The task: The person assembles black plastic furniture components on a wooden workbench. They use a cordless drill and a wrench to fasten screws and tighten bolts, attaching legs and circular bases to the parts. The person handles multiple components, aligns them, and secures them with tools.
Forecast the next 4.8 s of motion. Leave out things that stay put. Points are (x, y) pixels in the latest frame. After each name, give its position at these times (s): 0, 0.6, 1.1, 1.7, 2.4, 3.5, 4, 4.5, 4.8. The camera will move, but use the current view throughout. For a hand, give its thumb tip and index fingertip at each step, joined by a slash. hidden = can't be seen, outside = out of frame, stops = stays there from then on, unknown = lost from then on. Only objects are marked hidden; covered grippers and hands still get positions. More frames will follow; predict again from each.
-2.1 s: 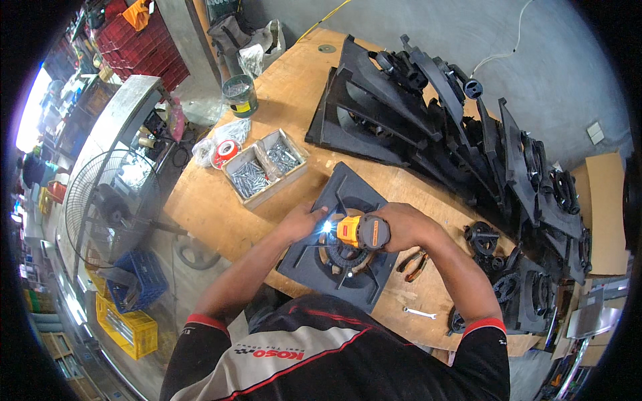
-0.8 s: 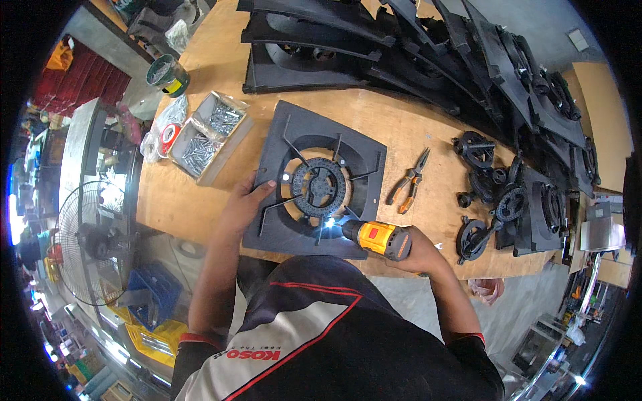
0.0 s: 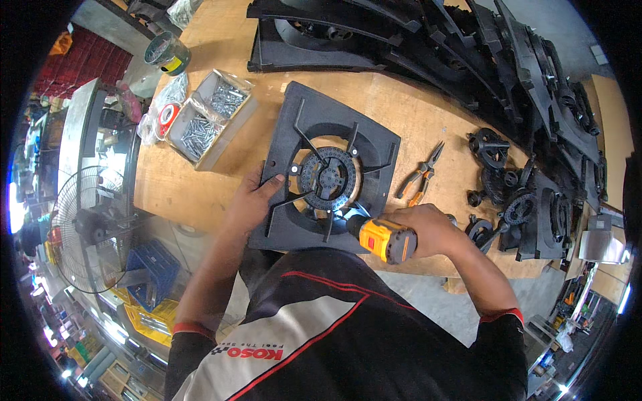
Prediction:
black square stove frame with burner: (327, 174) (327, 174) (315, 161) (302, 179) (279, 200) (274, 233) (259, 240) (312, 191) (324, 184)
orange and black cordless drill: (381, 239) (386, 241) (451, 231) (454, 220) stops
small silver wrench: (427, 247) (427, 247) (427, 247) (427, 247) (413, 213) (316, 288) (300, 285) (339, 259) (370, 210)
left hand: (281, 174)/(282, 164) (275, 168)/(277, 160) (252, 158)/(269, 136) (216, 212)/(276, 166) (252, 235)/(256, 212) (279, 271)/(250, 251) (198, 223)/(163, 192) (301, 93)/(285, 74) (326, 93)/(318, 70)
right hand: (397, 254)/(382, 222) (396, 250)/(382, 227) (437, 242)/(455, 218) (431, 230)/(432, 219) (406, 210)/(407, 201) (340, 279)/(308, 258) (322, 283)/(314, 277) (374, 142)/(345, 145) (347, 50)/(338, 65)

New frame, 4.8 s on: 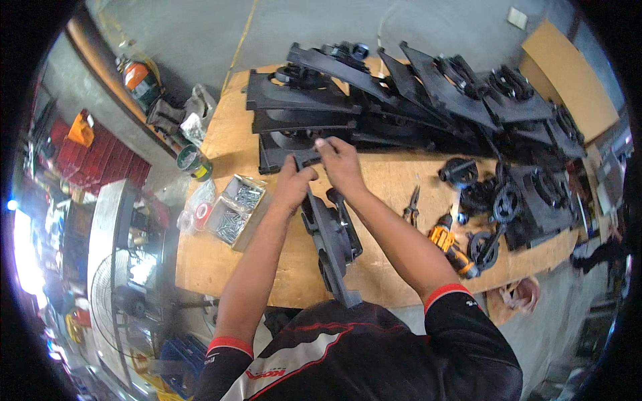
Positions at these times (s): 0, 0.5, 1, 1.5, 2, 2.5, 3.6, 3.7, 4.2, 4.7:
small silver wrench: (336, 206) (352, 185) (349, 217) (329, 202) hidden hidden (282, 212) (289, 220) (326, 197) (318, 198)
left hand: (314, 172)/(307, 160) (301, 171)/(300, 156) (300, 172)/(297, 157) (295, 177)/(291, 162) (294, 180)/(290, 166) (297, 176)/(296, 164) (297, 184)/(286, 170) (306, 179)/(287, 165) (308, 175)/(291, 159) (306, 171)/(295, 158)
right hand: (319, 141)/(317, 152) (349, 121)/(334, 144) (365, 190)/(339, 208) (332, 154)/(325, 180) (302, 162)/(301, 158) (282, 162)/(277, 152) (330, 248)/(319, 219) (339, 243)/(327, 220) (329, 127)/(329, 139) (336, 137)/(327, 142)

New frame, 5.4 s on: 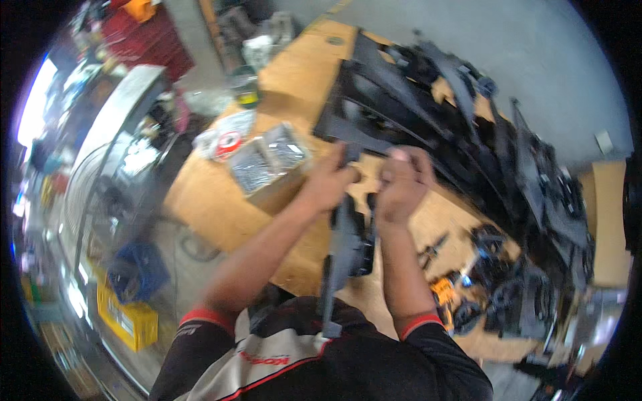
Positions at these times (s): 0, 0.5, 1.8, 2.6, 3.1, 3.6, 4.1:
black square stove frame with burner: (346, 244) (353, 247) (349, 244) (356, 242) (355, 249) (331, 236) (282, 237)
small silver wrench: (375, 206) hidden (375, 210) hidden hidden (395, 193) (375, 276)
left hand: (359, 175)/(352, 150) (366, 173)/(365, 153) (362, 166)/(362, 153) (370, 168)/(366, 154) (370, 173)/(366, 152) (341, 156)/(330, 141) (250, 193)/(254, 190)
right hand: (397, 153)/(394, 157) (382, 153)/(382, 152) (378, 200)/(394, 177) (398, 173)/(394, 160) (391, 159)/(390, 142) (404, 172)/(387, 177) (378, 283)/(370, 274)

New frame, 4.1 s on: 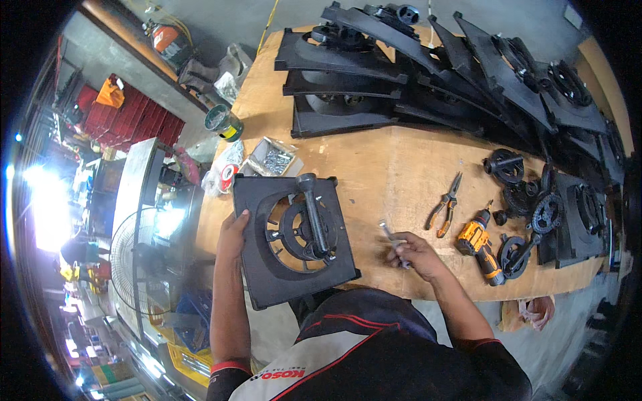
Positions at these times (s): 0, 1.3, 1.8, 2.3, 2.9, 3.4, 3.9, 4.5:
black square stove frame with burner: (295, 237) (370, 220) stops
small silver wrench: (393, 243) (399, 256) (391, 264) (396, 251) (390, 266) (398, 256) (396, 256) (395, 266)
left hand: (249, 209)/(254, 205) (385, 211)/(387, 199) (380, 211)/(378, 210) (380, 208)/(379, 209) (381, 211)/(379, 212) (381, 209)/(379, 209) (380, 212)/(379, 212) (382, 217)/(379, 217)
right hand: (397, 249)/(389, 242) (401, 257)/(406, 263) (392, 265)/(386, 277) (398, 252)/(408, 253) (392, 266)/(390, 278) (400, 258)/(406, 263) (394, 256)/(400, 262) (391, 262)/(397, 271)

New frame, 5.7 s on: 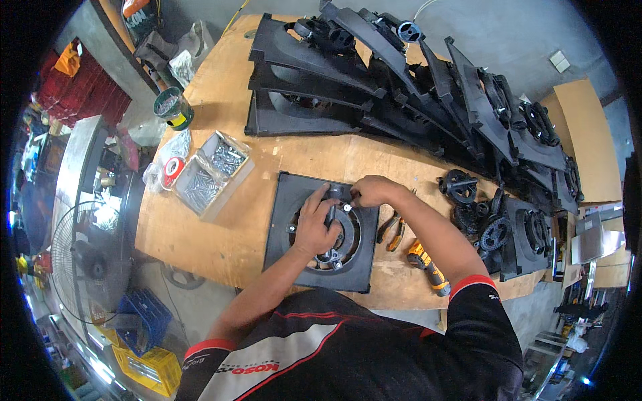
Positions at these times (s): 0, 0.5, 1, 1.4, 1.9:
small silver wrench: (352, 203) (357, 213) (354, 202) (361, 203) (360, 216)
right hand: (354, 206)/(356, 199) (354, 212)/(359, 213) (355, 206)/(358, 199) (364, 207)/(371, 201) (360, 220)/(371, 225)

